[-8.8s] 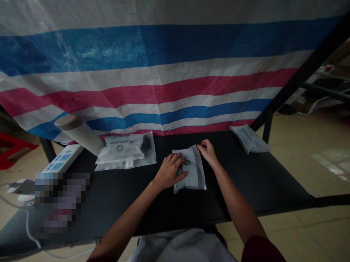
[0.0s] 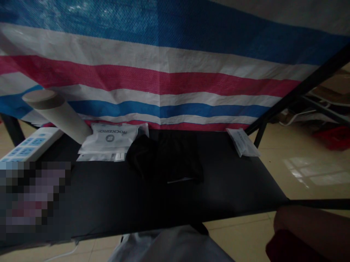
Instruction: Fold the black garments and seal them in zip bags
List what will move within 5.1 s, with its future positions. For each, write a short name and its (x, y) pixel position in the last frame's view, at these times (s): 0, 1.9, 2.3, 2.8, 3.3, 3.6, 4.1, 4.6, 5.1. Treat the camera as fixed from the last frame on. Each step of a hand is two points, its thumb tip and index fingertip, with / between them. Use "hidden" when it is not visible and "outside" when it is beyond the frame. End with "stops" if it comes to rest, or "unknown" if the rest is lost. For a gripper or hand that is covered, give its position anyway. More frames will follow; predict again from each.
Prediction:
black garment: (166, 156) (166, 156) (166, 156) (166, 156) (166, 156) (166, 160) (180, 157) (181, 158) (179, 161)

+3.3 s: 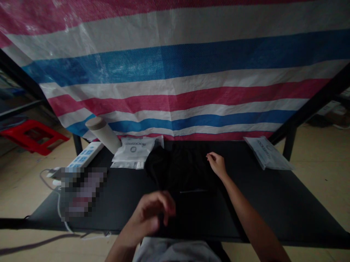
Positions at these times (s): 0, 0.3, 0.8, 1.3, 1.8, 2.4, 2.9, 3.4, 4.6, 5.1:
black garment: (180, 169) (179, 169) (192, 167) (193, 168) (191, 171) (189, 164) (190, 161) (195, 167) (191, 180) (189, 180)
left hand: (160, 213)/(166, 210) (151, 173)/(144, 170) (196, 179)/(195, 168) (184, 175)/(186, 163) (165, 186)/(177, 179) (169, 166)/(168, 168) (172, 162)/(170, 153) (170, 168)/(173, 168) (182, 159)/(186, 157) (180, 158)/(178, 154)
right hand: (207, 155)/(206, 157) (206, 155)/(205, 158) (206, 155)/(204, 159) (208, 157)/(206, 158) (213, 204)/(205, 182) (211, 164)/(213, 170) (207, 161)/(209, 153) (211, 165)/(208, 161) (206, 213)/(197, 208) (201, 177)/(194, 174)

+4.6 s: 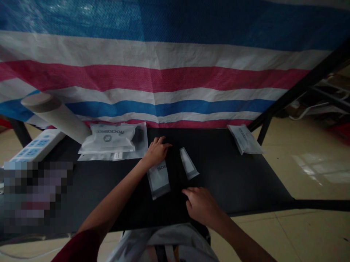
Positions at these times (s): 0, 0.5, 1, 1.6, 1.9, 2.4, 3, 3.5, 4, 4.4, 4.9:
frosted zip bag with logo: (164, 175) (164, 175) (164, 175) (164, 175) (164, 175) (164, 175) (164, 175) (164, 175) (171, 154) (168, 142) (168, 139)
black garment: (176, 169) (174, 169) (172, 168) (168, 162) (166, 163) (172, 152) (168, 154) (165, 147) (191, 145) (175, 155) (173, 157)
left hand: (168, 148)/(172, 146) (165, 147)/(163, 143) (166, 146)/(162, 139) (167, 154)/(168, 152) (163, 154)/(163, 154) (171, 153)/(172, 150) (159, 143)/(168, 151) (166, 148)/(161, 141) (159, 171)/(162, 162) (162, 153)/(164, 154) (162, 148)/(162, 151)
right hand: (191, 199)/(182, 195) (187, 167)/(180, 164) (171, 151)/(170, 147) (175, 153)/(173, 148) (175, 147)/(169, 154) (178, 143)/(176, 143) (178, 153)/(172, 147) (171, 149)/(167, 147) (198, 139)/(194, 136) (177, 157)/(174, 149) (174, 160)/(170, 149)

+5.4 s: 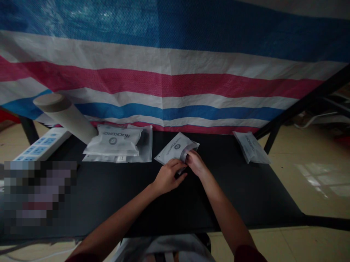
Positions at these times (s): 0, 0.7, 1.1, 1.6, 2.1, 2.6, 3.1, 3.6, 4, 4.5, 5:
frosted zip bag with logo: (177, 150) (177, 149) (177, 149) (182, 171) (208, 149) (220, 148) (228, 147) (230, 148) stops
frosted zip bag with logo: (113, 141) (113, 141) (113, 141) (113, 141) (113, 141) (113, 141) (113, 141) (113, 141) (115, 142) (142, 149) (171, 175)
left hand: (185, 174)/(187, 167) (177, 166)/(180, 165) (177, 167)/(178, 169) (194, 197)/(192, 201) (196, 224)/(200, 219) (206, 261)/outside unknown
right hand: (185, 149)/(183, 147) (177, 166)/(181, 172) (177, 164)/(181, 173) (191, 156)/(195, 164) (209, 141)/(213, 133) (212, 156)/(210, 151) (219, 156)/(219, 152) (197, 148)/(196, 143) (134, 153)/(141, 154) (152, 136)/(153, 137) (182, 149)/(179, 152)

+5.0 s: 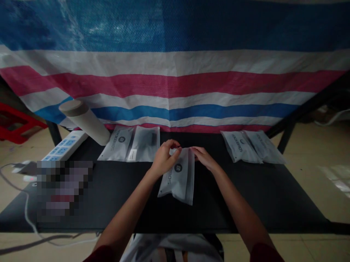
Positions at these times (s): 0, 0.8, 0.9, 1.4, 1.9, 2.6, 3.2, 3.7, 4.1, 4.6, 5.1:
frosted zip bag with logo: (178, 173) (178, 170) (179, 170) (177, 164) (173, 152) (181, 161) (184, 159) (188, 157) (190, 156) (189, 158) (190, 162)
black garment: hidden hidden hidden hidden hidden hidden hidden hidden hidden (218, 149) (188, 154)
left hand: (181, 149)/(180, 148) (189, 145)/(190, 146) (189, 145)/(190, 146) (184, 140)/(185, 141) (171, 130)/(172, 131) (182, 134)/(183, 135) (189, 141)/(189, 139) (186, 160)/(187, 147) (188, 162)/(187, 147) (192, 167)/(191, 153) (182, 157)/(174, 140)
right hand: (189, 148)/(186, 152) (191, 147)/(190, 154) (192, 146)/(191, 153) (187, 155)/(190, 164) (186, 168)/(186, 170) (190, 152)/(190, 152) (187, 155)/(187, 161) (185, 160)/(186, 156) (189, 158)/(188, 154) (216, 145)/(216, 144) (203, 149)/(202, 148)

